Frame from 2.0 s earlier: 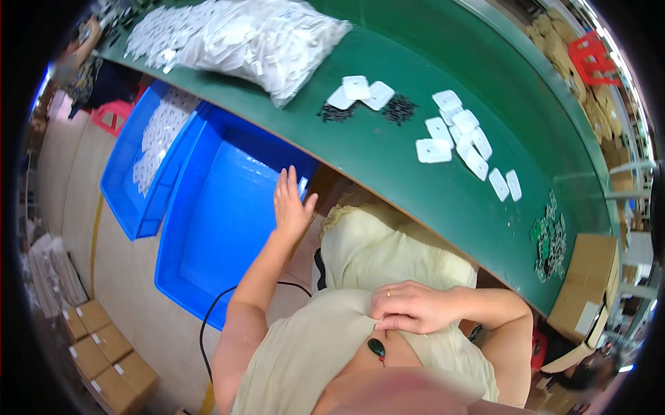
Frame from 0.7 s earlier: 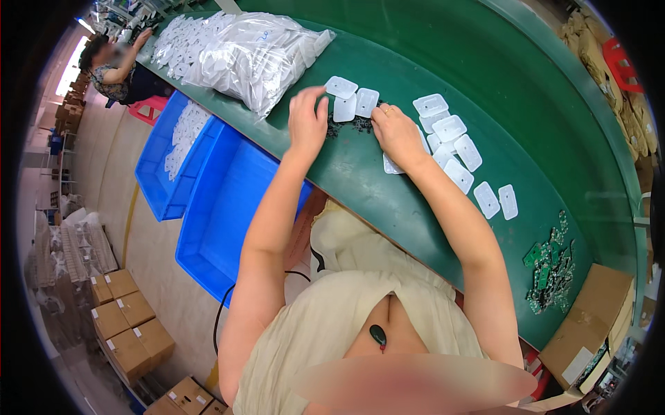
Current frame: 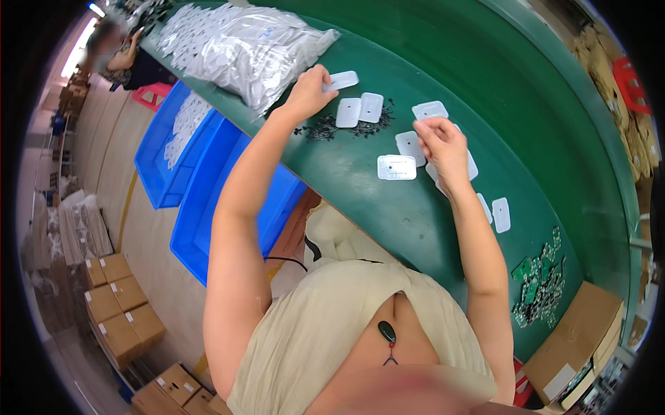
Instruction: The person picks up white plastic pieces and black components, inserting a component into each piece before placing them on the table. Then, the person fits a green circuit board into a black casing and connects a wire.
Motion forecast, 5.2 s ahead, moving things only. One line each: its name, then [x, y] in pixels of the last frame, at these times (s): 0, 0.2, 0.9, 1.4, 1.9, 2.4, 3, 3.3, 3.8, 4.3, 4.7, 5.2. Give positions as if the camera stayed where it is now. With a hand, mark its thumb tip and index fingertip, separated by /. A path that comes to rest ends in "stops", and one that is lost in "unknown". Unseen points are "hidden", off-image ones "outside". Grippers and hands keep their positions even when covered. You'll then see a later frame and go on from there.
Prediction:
white plastic piece: [341, 81] [349, 86] [348, 71] [417, 196] [429, 202] [419, 218] [427, 201] [427, 203] [419, 220] [253, 179] [278, 202] hidden
small black component: [418, 123] [423, 140] [437, 173] [445, 193] [439, 210] [435, 197] [425, 208] [426, 209] [418, 223] [250, 182] hidden hidden
left hand: [334, 94]/[325, 79] [329, 81]/[321, 75] [348, 81]/[341, 67] [427, 196]/[431, 187] [434, 214]/[437, 208] [432, 211]/[432, 191] [422, 211]/[426, 206] [425, 213]/[428, 207] [415, 222]/[415, 221] [243, 187]/[239, 179] [270, 196]/[269, 196] [317, 133]/[307, 125]
right hand: [417, 125]/[419, 129] [428, 143]/[424, 140] [442, 174]/[441, 171] [453, 197]/[455, 190] [447, 214]/[451, 207] [441, 203]/[445, 201] [433, 213]/[442, 213] [428, 215]/[440, 218] [423, 223]/[434, 215] [394, 143]/[395, 135] [369, 135]/[374, 129] [395, 124]/[398, 121]

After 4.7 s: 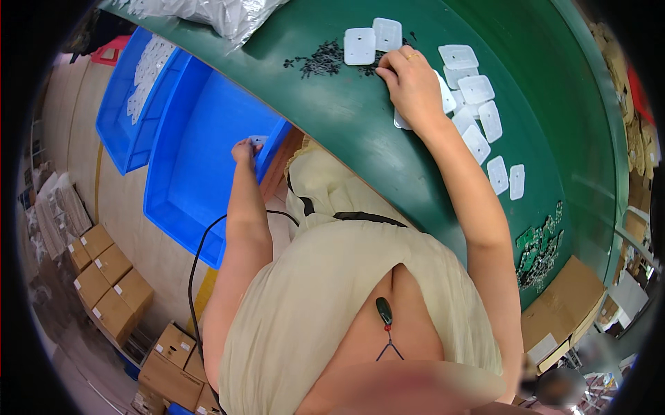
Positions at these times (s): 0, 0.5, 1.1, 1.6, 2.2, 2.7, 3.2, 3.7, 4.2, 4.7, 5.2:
white plastic piece: [359, 46] [359, 46] [337, 32] [396, 74] [419, 120] [425, 119] [424, 112] [438, 125] [434, 138] [384, 141] [241, 128]
small black component: hidden [412, 49] [444, 105] [443, 118] [431, 132] [435, 133] [439, 135] [443, 136] [441, 151] [379, 145] [238, 131]
left hand: [248, 136]/[248, 136] [313, 66]/[300, 55] [345, 41]/[332, 23] [387, 78]/[386, 38] [423, 133]/[423, 131] [426, 122]/[426, 122] [424, 121]/[425, 113] [436, 143]/[440, 129] [437, 152]/[436, 147] [371, 143]/[383, 133] [226, 132]/[226, 131]
right hand: [378, 71]/[385, 64] [415, 61]/[418, 58] [448, 111]/[449, 107] [451, 123]/[454, 117] [434, 133]/[439, 130] [440, 122]/[445, 124] [449, 119]/[455, 124] [454, 140]/[462, 139] [459, 153]/[473, 149] [392, 149]/[405, 137] [376, 77]/[379, 70]

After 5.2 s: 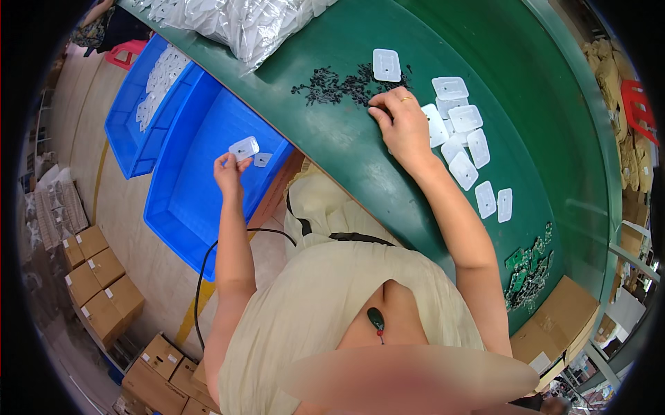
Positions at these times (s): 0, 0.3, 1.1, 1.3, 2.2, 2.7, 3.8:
white plastic piece: [244, 148] [263, 158] [266, 150] stops
white plastic piece: [387, 65] [387, 65] [387, 65] [383, 56] [438, 135] [430, 141] [378, 135]
small black component: [242, 151] [263, 158] hidden hidden hidden hidden hidden
small black component: hidden hidden [404, 130] [415, 134] [427, 138] [426, 144] [377, 139]
left hand: [230, 152]/[230, 150] [254, 153]/[253, 153] [362, 75]/[332, 58] [389, 68]/[363, 47] [425, 146]/[426, 141] [419, 146]/[418, 146] [372, 144]/[373, 144]
right hand: [375, 108]/[378, 101] [357, 106]/[364, 100] [410, 132]/[414, 130] [422, 140]/[429, 142] [434, 142]/[442, 147] [442, 143]/[457, 140] [386, 144]/[394, 134]

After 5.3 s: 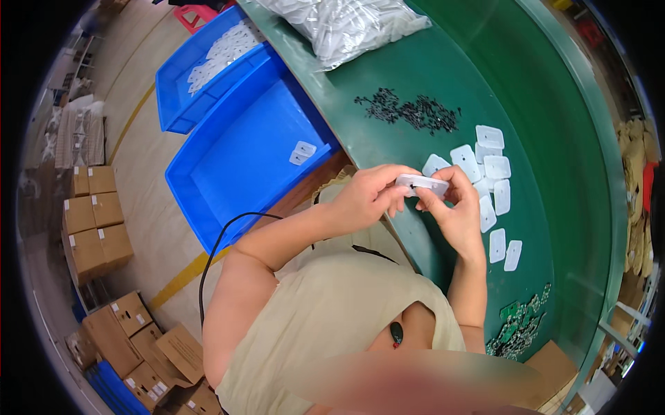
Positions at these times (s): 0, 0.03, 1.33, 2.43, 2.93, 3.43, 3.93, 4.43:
white plastic piece: [421, 186] [416, 184] [320, 142] stops
white plastic piece: [465, 163] [465, 163] [465, 163] hidden [463, 167] [448, 178] [464, 184] [463, 188]
small black component: hidden hidden hidden [445, 127] [506, 183] [495, 187] [462, 190] [448, 190]
left hand: [404, 190]/[412, 183] [398, 187]/[408, 179] [276, 123]/[271, 117] [415, 122]/[421, 109] [474, 162]/[463, 137] [462, 157]/[448, 148] [446, 180]/[449, 164] [447, 194]/[448, 191]
right hand: [419, 188]/[429, 181] [415, 187]/[424, 180] [415, 127]/[422, 122] [452, 134]/[453, 128] [505, 188]/[508, 189] [498, 192]/[499, 192] [465, 198]/[468, 196] [454, 199]/[460, 200]

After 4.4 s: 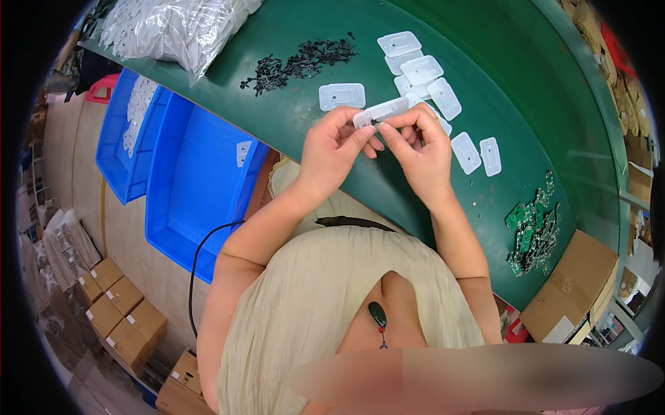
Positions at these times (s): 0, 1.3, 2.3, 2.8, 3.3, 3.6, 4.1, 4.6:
white plastic piece: [380, 113] [234, 126] hidden hidden hidden hidden hidden hidden
white plastic piece: [342, 96] [342, 96] [342, 96] [342, 96] [343, 95] [345, 96] [367, 114] [363, 116]
small black component: [374, 122] [228, 130] hidden hidden hidden hidden hidden hidden
small black component: hidden hidden hidden [345, 57] [378, 100] [370, 108] [363, 121] [362, 120]
left hand: [373, 128]/[375, 124] [216, 141]/[218, 133] [219, 153]/[215, 149] [298, 104]/[296, 92] [345, 103]/[333, 81] [352, 105]/[339, 94] [358, 124]/[358, 119] [355, 129]/[357, 121]
right hand: [385, 129]/[392, 127] [343, 98]/[345, 90] [323, 70]/[326, 63] [350, 66]/[349, 59] [385, 101]/[381, 99] [373, 113]/[377, 112] [372, 126]/[379, 125] [371, 124]/[379, 126]

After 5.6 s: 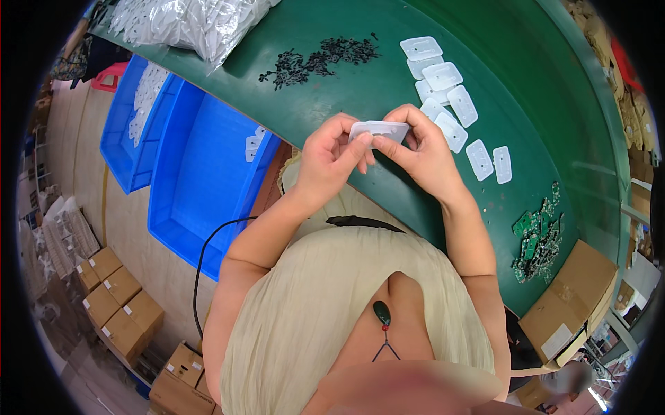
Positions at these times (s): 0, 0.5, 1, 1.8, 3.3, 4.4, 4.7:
white plastic piece: [379, 133] [350, 119] [355, 122] [261, 138] hidden hidden hidden
white plastic piece: [462, 106] [462, 106] [462, 106] [462, 106] [462, 106] [430, 171] [430, 155]
small black component: [359, 121] [346, 121] [352, 128] [254, 139] hidden hidden hidden
small black component: hidden hidden hidden hidden [437, 172] [434, 167] [434, 156]
left hand: [368, 134]/[368, 135] [337, 123]/[342, 124] [345, 126]/[345, 127] [238, 146]/[248, 135] [425, 134]/[447, 123] [426, 168]/[436, 162] [420, 158]/[426, 139]
right hand: [377, 138]/[391, 126] [359, 132]/[363, 121] [361, 129]/[368, 114] [337, 122]/[342, 108] [439, 174]/[444, 176] [439, 169]/[441, 171] [440, 164]/[446, 164]

